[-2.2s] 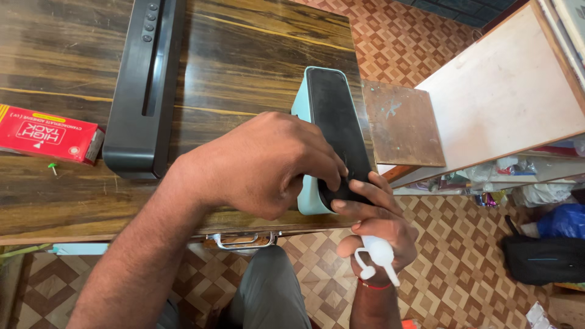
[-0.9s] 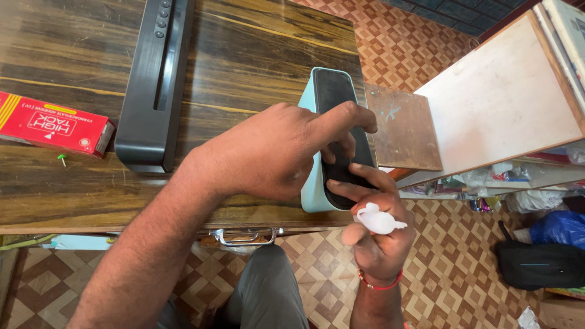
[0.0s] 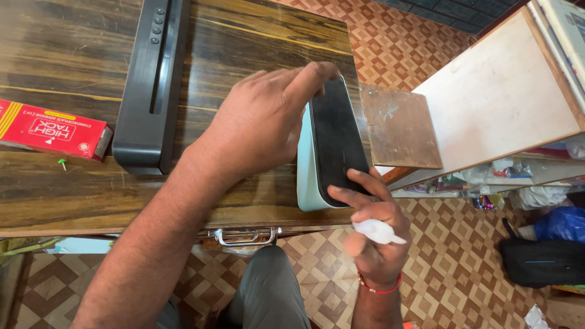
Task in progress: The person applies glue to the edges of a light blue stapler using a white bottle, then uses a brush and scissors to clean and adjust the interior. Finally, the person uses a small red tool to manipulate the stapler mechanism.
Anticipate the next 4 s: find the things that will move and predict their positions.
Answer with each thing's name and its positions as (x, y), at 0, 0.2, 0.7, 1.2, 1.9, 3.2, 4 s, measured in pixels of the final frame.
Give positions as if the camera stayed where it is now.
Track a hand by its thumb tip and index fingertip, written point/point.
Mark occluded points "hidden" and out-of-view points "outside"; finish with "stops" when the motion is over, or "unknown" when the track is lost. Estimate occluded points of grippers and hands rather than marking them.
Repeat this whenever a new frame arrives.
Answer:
light blue stapler with black base: (334, 140) (335, 141) (336, 147) (337, 148) (334, 148) (335, 193) outside
white glue bottle with nozzle: (377, 230) (379, 234) (383, 229) (379, 227) (377, 226) (485, 262) outside
left hand: (293, 105)/(329, 71) (287, 107)/(332, 45) (299, 112)/(338, 60) (304, 116)/(354, 65) (297, 121)/(340, 69) (316, 222)/(279, 155) outside
right hand: (347, 242)/(358, 216) (350, 244)/(361, 217) (359, 249)/(361, 216) (356, 251)/(361, 214) (354, 251)/(360, 210) (487, 270)/(488, 240) outside

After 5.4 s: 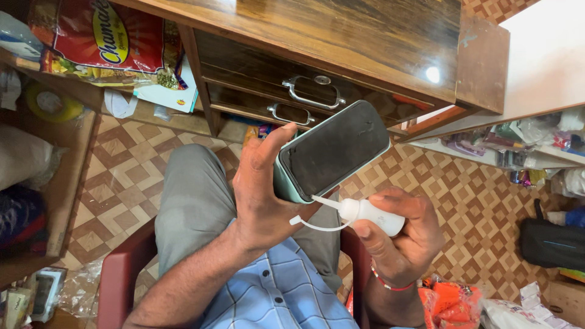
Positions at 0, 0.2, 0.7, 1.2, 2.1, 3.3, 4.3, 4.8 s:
light blue stapler with black base: (333, 152) (332, 153) (330, 156) (329, 157) (332, 158) (331, 161) (327, 162) (324, 163)
white glue bottle with nozzle: (372, 216) (372, 217) (374, 220) (375, 218) (382, 211) (394, 206) (406, 199) (412, 197)
left hand: (333, 187)/(286, 128) (331, 189)/(285, 128) (329, 191)/(281, 130) (319, 191)/(278, 133) (328, 190)/(278, 134) (326, 196)/(272, 138) (317, 198)/(258, 139) (312, 198)/(254, 140)
right hand: (361, 228)/(382, 204) (360, 229)/(383, 204) (363, 230)/(384, 206) (362, 225)/(383, 204) (372, 219)/(387, 202) (387, 210)/(401, 197) (397, 201)/(410, 192) (402, 198)/(415, 192)

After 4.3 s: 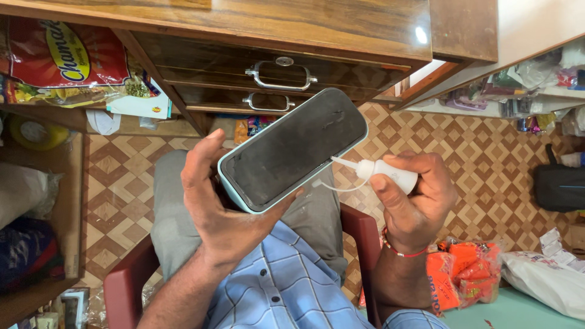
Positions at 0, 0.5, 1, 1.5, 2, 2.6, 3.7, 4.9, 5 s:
light blue stapler with black base: (293, 151) (290, 152) (288, 154) (287, 157) (285, 160) (286, 167) (269, 215) (234, 180) (235, 181)
white glue bottle with nozzle: (388, 175) (394, 171) (397, 169) (403, 167) (412, 164) (419, 162) (313, 157) (300, 162) (302, 156)
left hand: (294, 189)/(209, 141) (289, 190)/(205, 142) (287, 192)/(202, 143) (286, 193)/(195, 143) (285, 199)/(191, 147) (283, 208)/(188, 153) (234, 243)/(152, 133) (212, 146)/(251, 140) (214, 143)/(253, 139)
right hand: (377, 178)/(392, 166) (384, 174)/(397, 164) (386, 172)/(402, 158) (392, 168)/(407, 161) (403, 162)/(418, 155) (413, 161)/(424, 154) (322, 158)/(300, 154) (307, 164)/(308, 148) (307, 156)/(308, 141)

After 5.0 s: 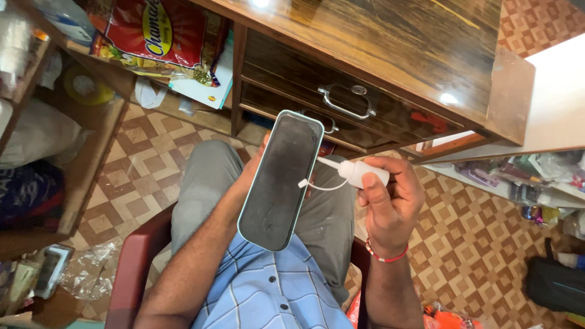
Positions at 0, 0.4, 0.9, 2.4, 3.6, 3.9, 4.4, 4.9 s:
light blue stapler with black base: (281, 180) (278, 187) (286, 195) (291, 197) stops
white glue bottle with nozzle: (364, 174) (373, 182) (403, 182) (395, 176) (385, 182) (383, 188) (377, 198) (379, 195)
left hand: (274, 141)/(307, 148) (267, 141)/(305, 153) (278, 140)/(311, 152) (279, 146)/(314, 155) (282, 144)/(320, 148) (284, 143)/(323, 147) (283, 140)/(323, 143) (283, 139)/(324, 141)
right hand: (370, 174)/(372, 162) (378, 187)/(382, 168) (400, 199)/(425, 169) (387, 183)/(413, 164) (378, 189)/(403, 168) (377, 194)/(400, 177) (372, 203)/(395, 182) (370, 201)/(398, 180)

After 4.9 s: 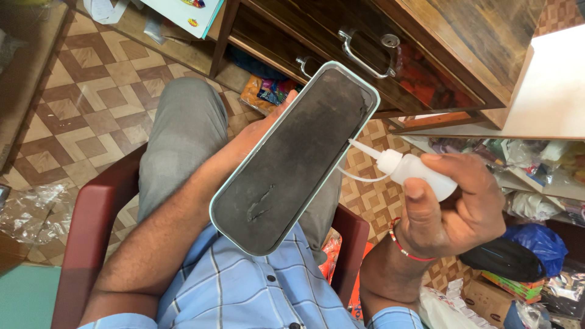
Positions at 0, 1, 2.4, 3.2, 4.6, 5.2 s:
white glue bottle with nozzle: (417, 175) (408, 184) (396, 198) (389, 208) (368, 225) (358, 240)
right hand: (410, 182)/(437, 159) (404, 189)/(430, 167) (391, 200)/(414, 181) (386, 213)/(409, 191) (364, 230)/(389, 208) (352, 249)/(378, 223)

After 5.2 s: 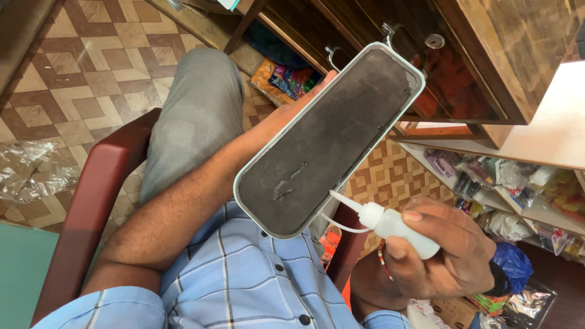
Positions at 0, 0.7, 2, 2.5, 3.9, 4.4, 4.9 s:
light blue stapler with black base: (330, 140) (333, 139) (334, 139) (339, 149) stops
white glue bottle with nozzle: (399, 230) (389, 240) (382, 262) (353, 274) (396, 247) (402, 243) (402, 246)
left hand: (340, 70)/(389, 82) (336, 70)/(387, 80) (339, 73)/(389, 78) (344, 79)/(396, 87) (330, 89)/(372, 109) (330, 86)/(370, 112) (335, 90)/(375, 108)
right hand: (394, 238)/(419, 216) (389, 246)/(413, 225) (388, 262)/(401, 236) (357, 291)/(379, 257) (407, 262)/(417, 234) (415, 251)/(419, 232) (414, 253)/(421, 236)

